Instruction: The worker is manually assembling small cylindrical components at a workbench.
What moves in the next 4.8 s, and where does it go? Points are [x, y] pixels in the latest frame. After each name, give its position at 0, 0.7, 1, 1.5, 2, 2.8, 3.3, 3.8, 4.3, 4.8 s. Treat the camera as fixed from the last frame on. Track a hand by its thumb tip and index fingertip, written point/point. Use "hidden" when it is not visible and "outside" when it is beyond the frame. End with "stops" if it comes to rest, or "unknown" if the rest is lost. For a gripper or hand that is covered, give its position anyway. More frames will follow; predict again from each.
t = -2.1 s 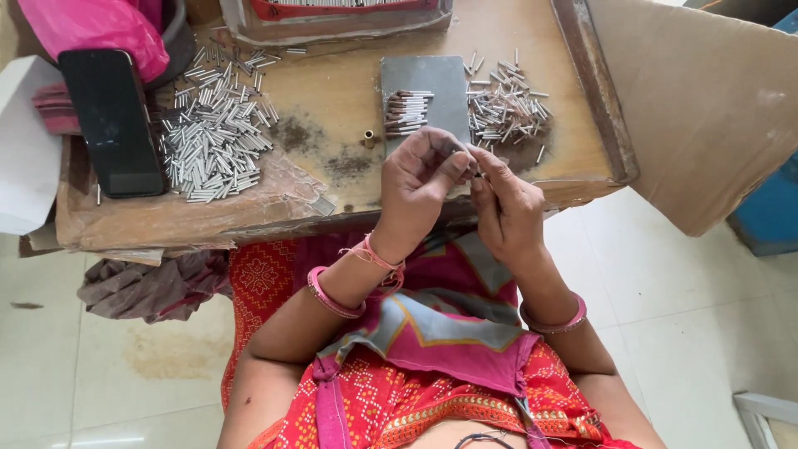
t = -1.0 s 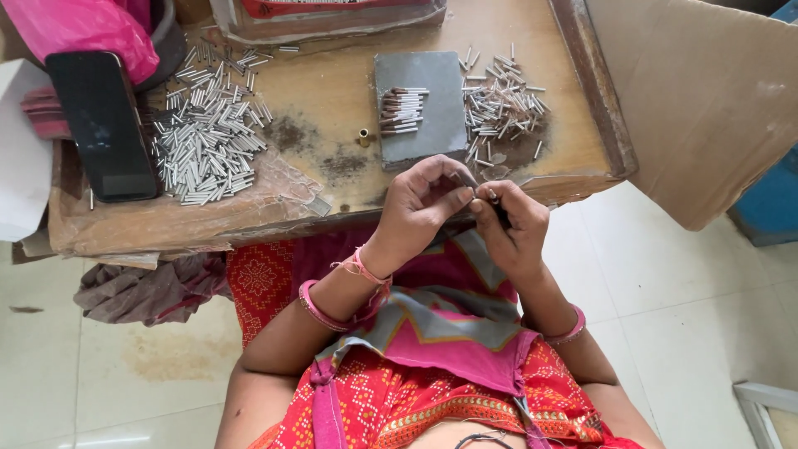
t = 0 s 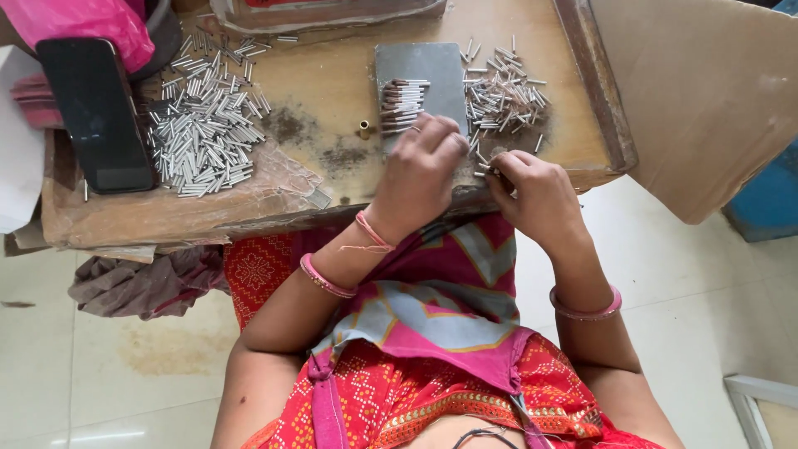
small dark metal hand tool: [501, 178] [539, 111] [484, 132] [476, 159] [475, 174] [499, 201] [503, 214] [502, 172] [520, 183] [478, 172]
small white tube with copper wire: hidden [486, 149] [472, 142] [466, 151] [463, 161] [476, 182] [475, 199] [430, 152] [401, 136] hidden
small white tube with copper wire: hidden hidden hidden hidden hidden hidden hidden hidden [490, 166] [470, 162]
left hand: [457, 154]/[463, 148] [475, 141]/[477, 144] [460, 135]/[461, 134] [446, 133]/[445, 128] [449, 146]/[444, 137] [466, 180]/[467, 172] [468, 190]/[462, 182] [432, 155]/[425, 150] [483, 169]/[478, 166] [458, 150]/[457, 147]
right hand: [491, 177]/[496, 168] [512, 114]/[513, 104] [503, 131]/[493, 111] [482, 163]/[471, 132] [477, 175]/[471, 148] [475, 186]/[481, 184] [480, 201]/[485, 199] [490, 165]/[501, 157] [493, 174]/[501, 170] [484, 172]/[478, 152]

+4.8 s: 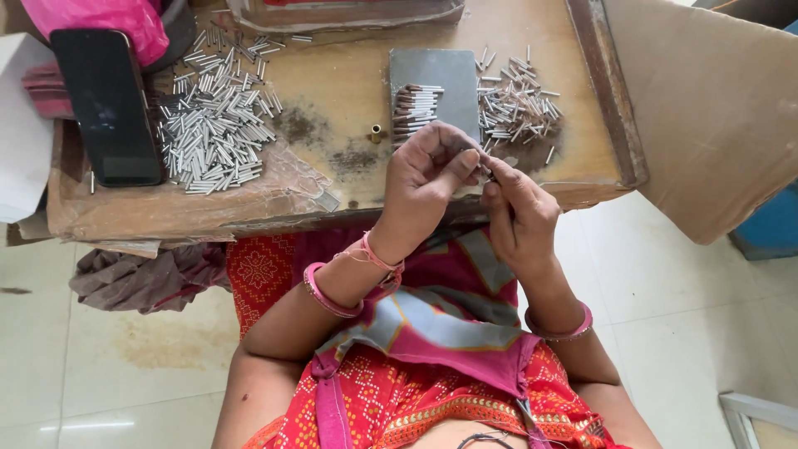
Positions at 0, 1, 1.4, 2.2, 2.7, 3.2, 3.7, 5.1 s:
small dark metal hand tool: [490, 177] [512, 206] [509, 210] [502, 151] [535, 154] [560, 117] [493, 161] [498, 217]
small white tube with copper wire: [483, 167] [484, 191] [478, 193] [440, 147] hidden hidden hidden hidden
small white tube with copper wire: hidden hidden hidden hidden [497, 143] [521, 181] [486, 152] [485, 200]
left hand: [470, 154]/[470, 151] [475, 192]/[479, 181] [466, 183]/[467, 179] [433, 152]/[436, 141] [492, 154]/[491, 127] [515, 167]/[511, 171] [476, 137]/[474, 133] [477, 181]/[480, 178]
right hand: [496, 178]/[490, 157] [486, 198]/[491, 191] [484, 200]/[492, 199] [498, 149]/[495, 138] [506, 150]/[511, 145] [554, 122]/[545, 106] [495, 160]/[493, 126] [485, 207]/[488, 203]

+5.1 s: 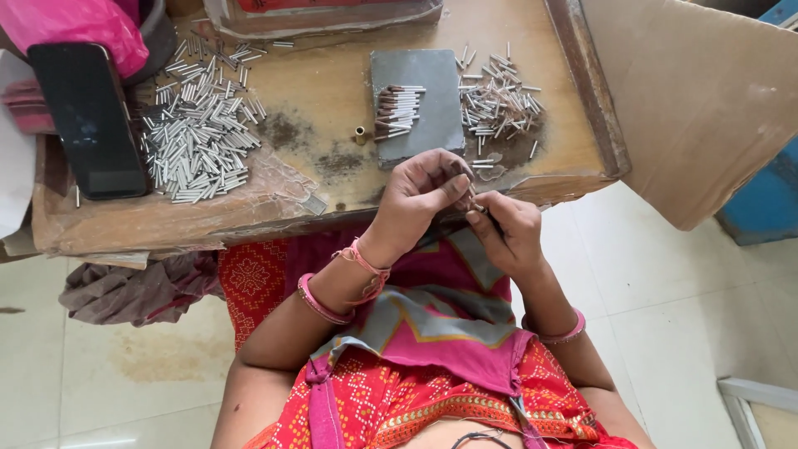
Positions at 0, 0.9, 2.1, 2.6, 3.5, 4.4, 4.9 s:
small dark metal hand tool: [486, 216] [494, 169] [536, 99] [472, 123] [498, 150] [515, 172] [498, 184]
small white tube with copper wire: [473, 200] [422, 146] hidden hidden hidden hidden hidden
small white tube with copper wire: hidden hidden [487, 151] [460, 111] [475, 122] [483, 160] hidden
left hand: [464, 181]/[466, 178] [418, 150]/[414, 140] [479, 133]/[480, 131] [447, 104]/[449, 98] [467, 119]/[462, 117] [480, 158]/[476, 147] [403, 125]/[402, 111]
right hand: [473, 207]/[476, 203] [491, 164]/[491, 151] [526, 104]/[522, 83] [482, 124]/[471, 102] [491, 142]/[486, 109] [487, 162]/[494, 162] [491, 183]/[497, 177]

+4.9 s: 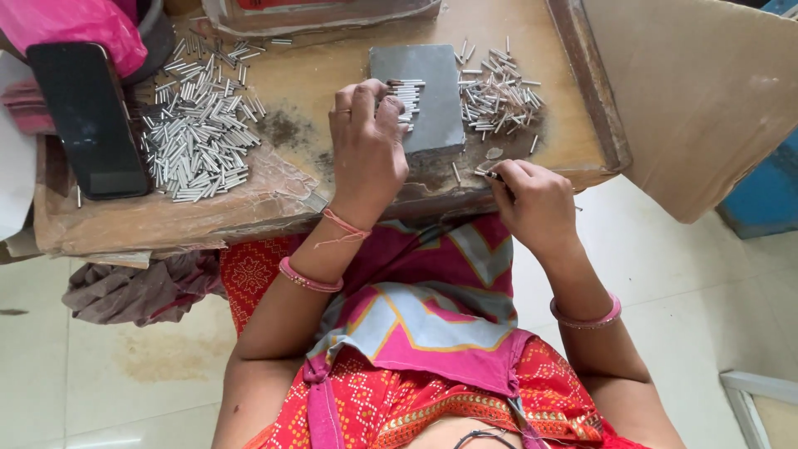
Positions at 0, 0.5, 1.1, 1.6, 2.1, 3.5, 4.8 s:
small dark metal hand tool: [497, 178] [539, 148] [474, 168] [469, 190] [504, 210] [463, 178] [467, 185]
small white tube with copper wire: hidden [495, 165] [466, 160] [462, 180] [473, 194] [403, 130] hidden
left hand: [401, 120]/[400, 106] [472, 174]/[497, 148] [453, 146]/[450, 143] [454, 168]/[449, 163] [463, 187]/[465, 181] [404, 138]/[396, 121] [447, 168]/[448, 162]
right hand: [490, 177]/[496, 172] [523, 153]/[511, 162] [482, 171]/[473, 152] [474, 187]/[465, 159] [477, 202]/[484, 201] [457, 181]/[466, 174] [466, 186]/[466, 149]

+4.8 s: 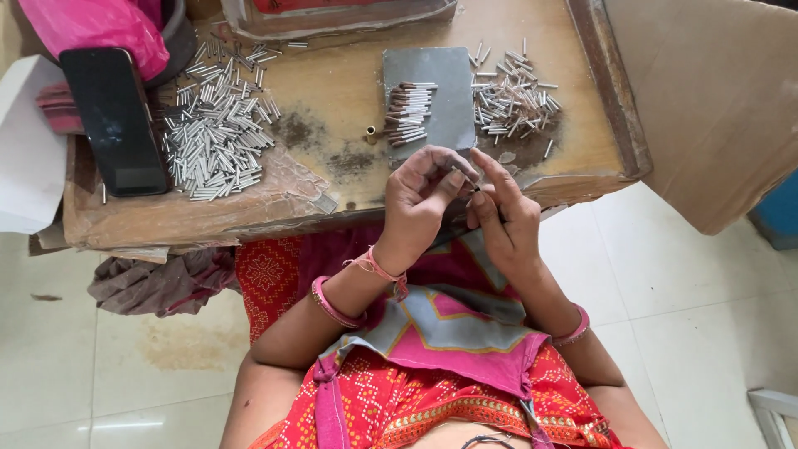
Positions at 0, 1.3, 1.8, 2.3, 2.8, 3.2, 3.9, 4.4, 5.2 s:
small dark metal hand tool: [479, 190] [512, 216] [512, 225] [500, 186] [510, 160] [508, 159] [508, 169] [479, 186] [508, 217]
small white tube with copper wire: [471, 182] [483, 201] [486, 207] [456, 177] hidden hidden hidden hidden hidden
small white tube with copper wire: hidden hidden hidden hidden hidden hidden [479, 180] [470, 174] [479, 202]
left hand: [459, 171]/[460, 165] [472, 192]/[470, 188] [482, 205]/[478, 198] [455, 182]/[448, 173] [420, 134]/[417, 125] [481, 218]/[485, 202] [477, 183]/[478, 179] [463, 171]/[463, 164] [471, 190]/[470, 185]
right hand: [478, 190]/[479, 152] [485, 208]/[491, 209] [488, 211]/[491, 212] [477, 174]/[484, 170] [507, 164]/[519, 163] [499, 160]/[507, 155] [508, 169]/[504, 151] [478, 188]/[476, 148] [486, 204]/[492, 202]

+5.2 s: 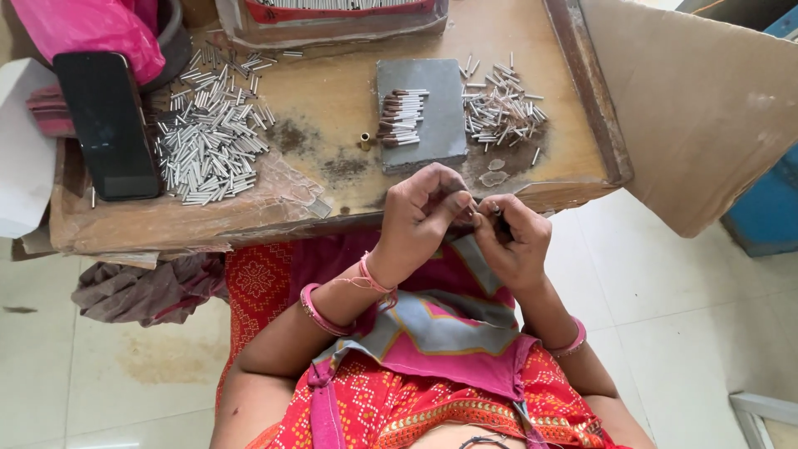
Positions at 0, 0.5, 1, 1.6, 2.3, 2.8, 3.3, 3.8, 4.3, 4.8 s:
small dark metal hand tool: [500, 224] [488, 224] [490, 223] [490, 144] [515, 148] [529, 172] [487, 163] [488, 181] [510, 207] [495, 211]
small white tube with copper wire: hidden hidden hidden hidden [484, 143] [492, 164] [478, 154] [478, 173] [481, 188] [481, 188]
left hand: [465, 198]/[464, 194] [465, 198]/[464, 194] [467, 201]/[462, 195] [409, 136]/[412, 125] [469, 119]/[466, 118] [484, 163]/[484, 157] [465, 144]/[468, 137] [467, 167]/[468, 161] [472, 181]/[470, 174] [471, 183]/[472, 176]
right hand: [479, 212]/[485, 210] [471, 220]/[473, 215] [475, 214]/[478, 210] [484, 143]/[489, 137] [499, 138]/[504, 125] [497, 160]/[498, 163] [494, 164]/[485, 147] [486, 177]/[483, 145] [486, 192]/[492, 192] [481, 197]/[483, 195]

